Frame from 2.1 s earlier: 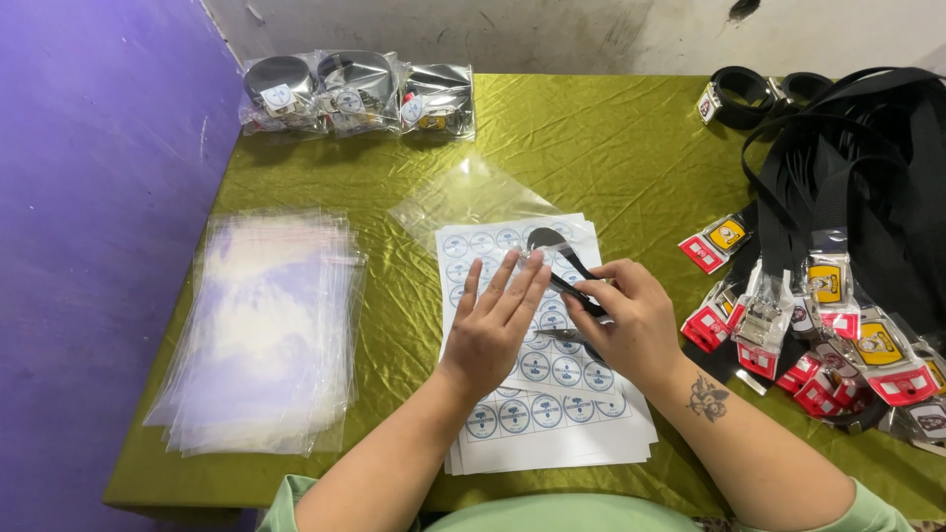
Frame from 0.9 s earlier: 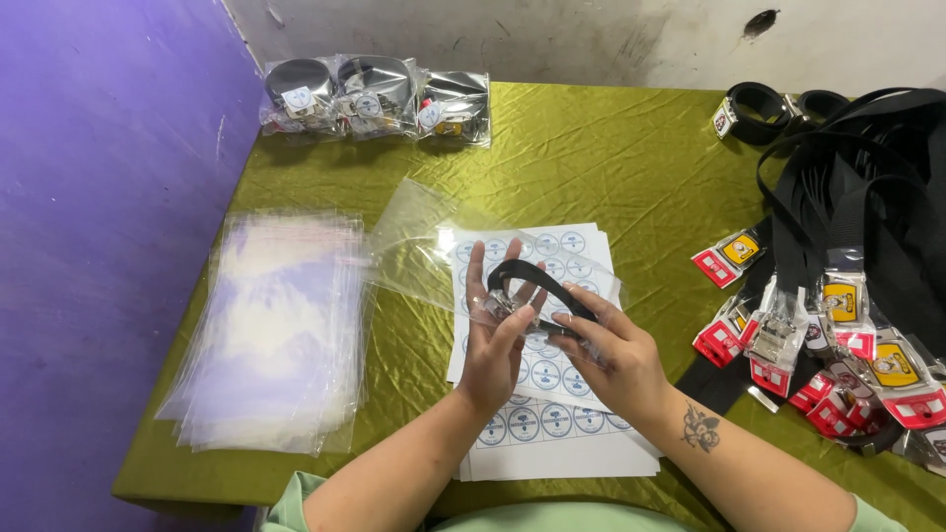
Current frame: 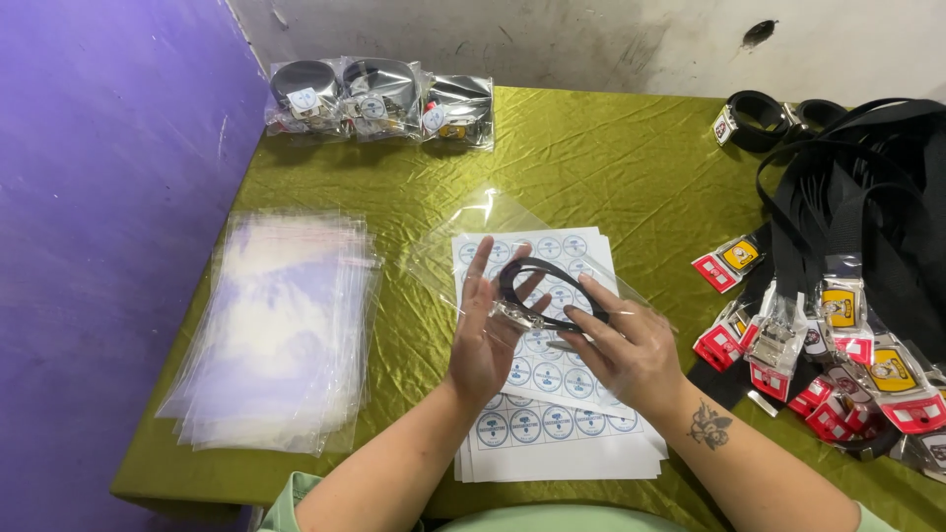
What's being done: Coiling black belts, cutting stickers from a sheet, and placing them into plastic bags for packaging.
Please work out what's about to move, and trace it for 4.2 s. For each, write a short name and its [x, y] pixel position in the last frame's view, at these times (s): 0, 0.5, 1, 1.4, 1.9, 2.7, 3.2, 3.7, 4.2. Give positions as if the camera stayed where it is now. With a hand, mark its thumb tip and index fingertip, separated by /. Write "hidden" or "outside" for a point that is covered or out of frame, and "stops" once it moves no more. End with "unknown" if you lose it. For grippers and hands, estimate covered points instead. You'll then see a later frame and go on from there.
coiled black belt with metal buckle: [544, 294] [535, 288] [552, 275] [545, 286] [537, 277] [540, 279] [547, 277] stops
clear plastic bag: [532, 281] [544, 291] [551, 282] [560, 297] [563, 294] [565, 299] [580, 312] stops
left hand: [477, 281]/[490, 242] [500, 291]/[523, 264] [452, 265]/[509, 245] [486, 279]/[525, 255] [481, 280]/[520, 254] [490, 286]/[521, 253] [519, 302]/[538, 261] [534, 311]/[549, 277] [510, 289]/[526, 259]
right hand: [564, 328]/[564, 309] [548, 338]/[550, 310] [565, 326]/[566, 303] [555, 333]/[552, 320] [554, 335]/[559, 310] [556, 332]/[554, 308] [563, 339]/[544, 326] [558, 344]/[556, 328] [552, 340]/[546, 327]

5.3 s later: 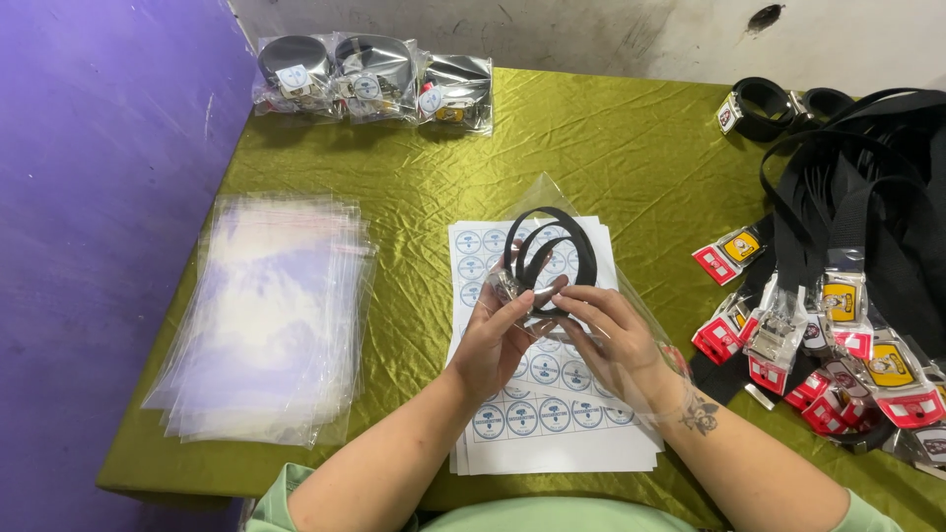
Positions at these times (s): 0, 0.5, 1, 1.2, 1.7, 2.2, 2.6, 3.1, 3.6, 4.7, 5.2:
coiled black belt with metal buckle: [547, 262] [560, 263] [564, 262] [563, 261] [562, 267] [532, 286] [479, 213] [555, 261] [546, 277] [539, 246] [531, 226]
clear plastic bag: [584, 299] [598, 308] [605, 312] [607, 310] [615, 303] [588, 313] [543, 185] [651, 204] [595, 200] [593, 216] [575, 216]
left hand: [531, 297]/[521, 246] [531, 296]/[551, 263] [517, 279]/[527, 255] [531, 287]/[528, 255] [469, 239]/[518, 262] [509, 284]/[515, 287] [463, 236]/[470, 228] [545, 294]/[539, 265] [496, 251]/[500, 250] [515, 278]/[484, 244] [489, 260]/[476, 227]
right hand: [562, 322]/[555, 300] [558, 328]/[553, 312] [564, 320]/[557, 310] [562, 320]/[555, 304] [571, 323]/[560, 303] [564, 327]/[549, 308] [693, 242]/[696, 223] [585, 294]/[588, 266] [592, 298]/[592, 265] [596, 279]/[580, 271] [619, 277]/[599, 262]

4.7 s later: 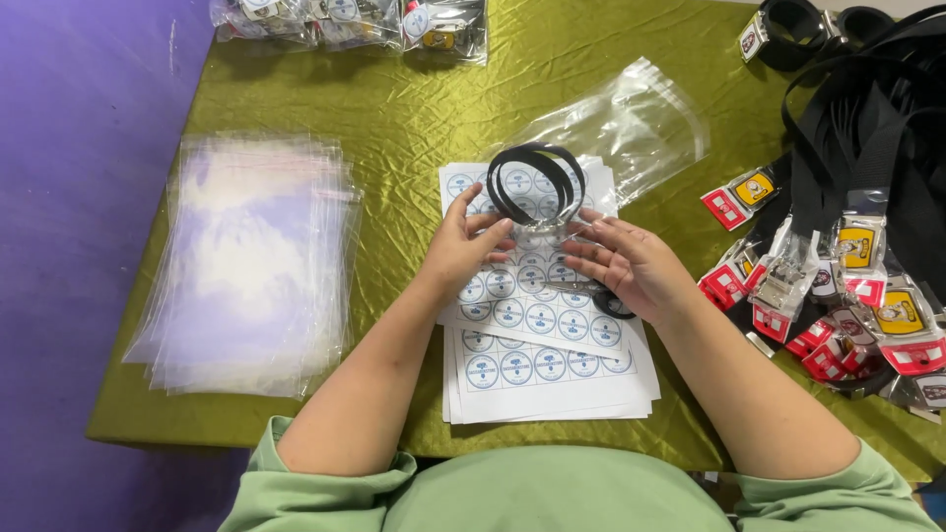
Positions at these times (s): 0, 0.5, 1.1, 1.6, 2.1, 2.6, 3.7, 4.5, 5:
coiled black belt with metal buckle: [535, 189] [526, 167] stops
black-handled scissors: [599, 293] [599, 293] [599, 291] [588, 221] [627, 216] [648, 205] [545, 273] [553, 282] [554, 281]
strip of round blue stickers: hidden hidden [535, 266] [535, 266] [541, 255] [543, 214] [494, 248] [504, 253] [506, 255]
left hand: [509, 223]/[476, 187] [480, 203]/[465, 167] [511, 298]/[505, 270] [495, 278]/[500, 262] [504, 261]/[514, 249] [509, 247]/[529, 233] [518, 259]/[511, 234] [533, 267]/[513, 237] [533, 271]/[513, 240]
right hand: [595, 224]/[578, 216] [621, 222]/[600, 205] [621, 305]/[622, 283] [585, 238]/[576, 228] [602, 238]/[614, 220] [606, 227]/[627, 215] [542, 308]/[520, 288] [548, 315]/[526, 285] [547, 314]/[527, 285]

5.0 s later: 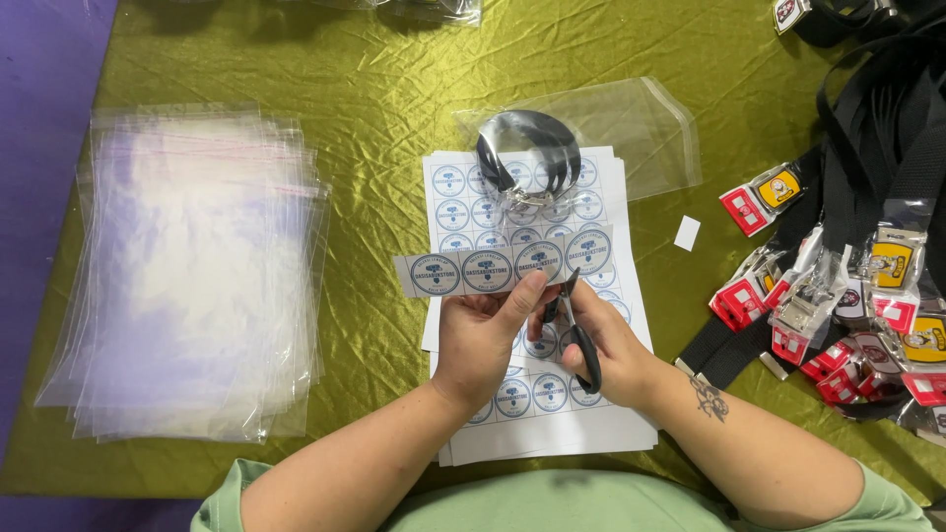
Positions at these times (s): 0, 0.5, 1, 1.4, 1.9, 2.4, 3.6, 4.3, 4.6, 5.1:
black-handled scissors: [572, 325] [569, 321] [565, 314] [563, 310] [555, 313] [554, 312] [560, 308] [550, 313] [577, 293] [568, 320]
strip of round blue stickers: [506, 266] [501, 264] [497, 266] [495, 267] [485, 272] [485, 273] [494, 273] [466, 253] [433, 227] [482, 234]
left hand: [539, 293]/[513, 250] [532, 285]/[515, 244] [529, 284]/[512, 244] [533, 286]/[517, 245] [525, 285]/[507, 248] [526, 285]/[511, 246] [537, 282]/[520, 245] [514, 256]/[505, 238] [482, 236]/[465, 211] [524, 246]/[513, 220]
right hand: [560, 357]/[531, 306] [554, 354]/[531, 311] [541, 341]/[533, 321] [540, 338]/[541, 325] [533, 343]/[541, 332] [533, 341]/[541, 333] [537, 335]/[540, 329] [531, 338]/[540, 332] [589, 312]/[596, 284] [583, 339]/[592, 324]

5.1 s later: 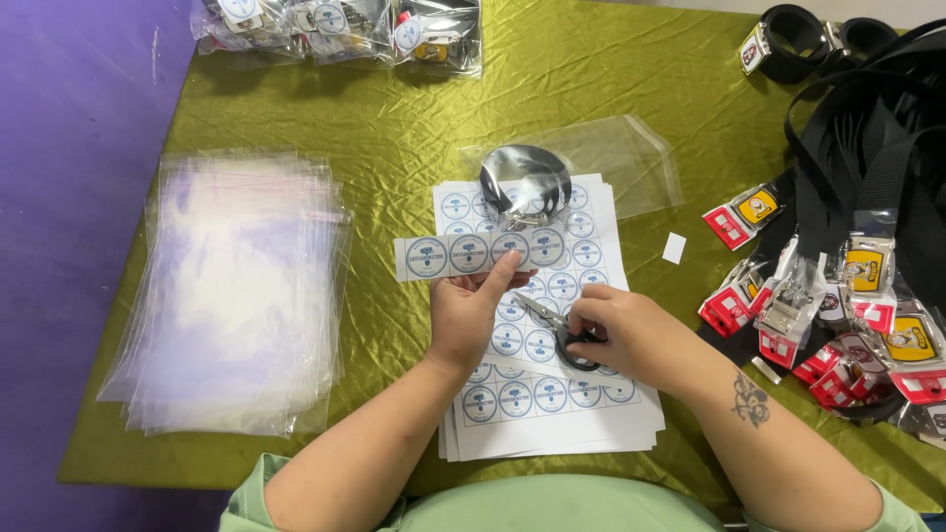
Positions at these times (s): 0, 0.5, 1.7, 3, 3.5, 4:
coiled black belt with metal buckle: [525, 185] [525, 185] [525, 185] [517, 212] [501, 206] [546, 235]
clear plastic bag: [576, 171] [576, 171] [576, 171] [591, 239] [580, 231] [617, 278]
black-handled scissors: [562, 330] [572, 347] stops
strip of round blue stickers: [482, 253] [531, 274] [493, 258] hidden hidden hidden
single round blue sticker: hidden hidden [667, 215] [676, 295] [687, 255] [596, 289]
left hand: [517, 260]/[508, 240] [536, 261]/[535, 256] [490, 249]/[485, 247] [451, 224]/[487, 218] [436, 217]/[480, 210] [483, 235]/[519, 228]
right hand: [577, 348]/[584, 333] [579, 286]/[579, 281] [669, 206]/[669, 204] [704, 329]/[692, 328] [700, 270]/[694, 260] [615, 287]/[598, 279]

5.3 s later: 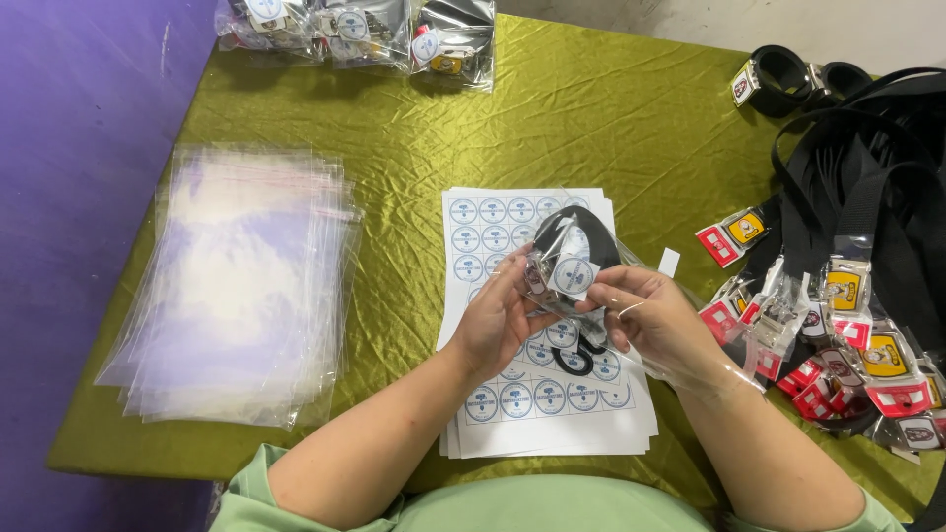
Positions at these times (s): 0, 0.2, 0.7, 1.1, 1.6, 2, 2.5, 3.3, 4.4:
single round blue sticker: [573, 276] [572, 274] [570, 271] [559, 270] [548, 261] [551, 251] stops
left hand: [522, 262]/[548, 249] [545, 274]/[550, 250] [565, 292]/[551, 256] [561, 291]/[553, 256] [552, 281]/[545, 245] [554, 285]/[543, 242] [556, 286]/[546, 236] [561, 291]/[552, 244] [562, 292]/[547, 244]
right hand: [593, 292]/[590, 283] [591, 290]/[589, 282] [590, 288]/[588, 278] [584, 292]/[578, 280] [591, 306]/[568, 271] [598, 309]/[579, 268] [602, 295]/[580, 258] [598, 297]/[574, 261] [593, 303]/[570, 261]

